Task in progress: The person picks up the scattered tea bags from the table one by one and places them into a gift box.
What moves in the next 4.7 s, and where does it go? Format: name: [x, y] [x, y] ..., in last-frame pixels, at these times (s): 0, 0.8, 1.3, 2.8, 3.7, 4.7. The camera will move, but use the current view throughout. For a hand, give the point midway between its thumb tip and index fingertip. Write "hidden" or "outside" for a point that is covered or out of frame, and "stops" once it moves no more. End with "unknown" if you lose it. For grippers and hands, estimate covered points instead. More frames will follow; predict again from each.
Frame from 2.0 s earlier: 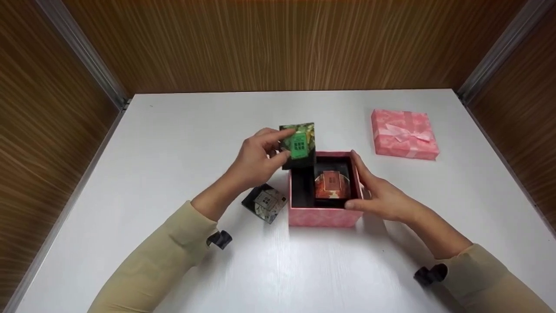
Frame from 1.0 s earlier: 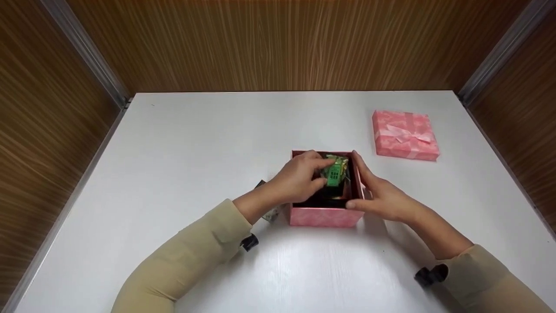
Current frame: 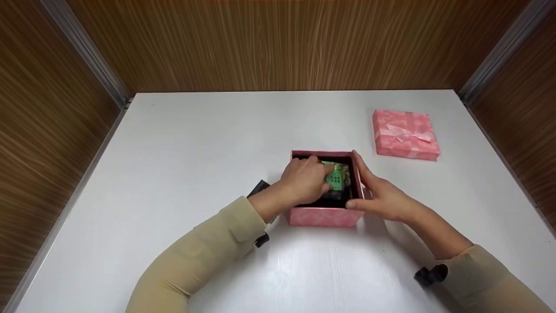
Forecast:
white and black tea bag: [261, 188] [261, 188] [264, 202] [261, 203] [262, 143] [318, 173]
left hand: [336, 178] [280, 155] [272, 183] [269, 184] [264, 139] [321, 169]

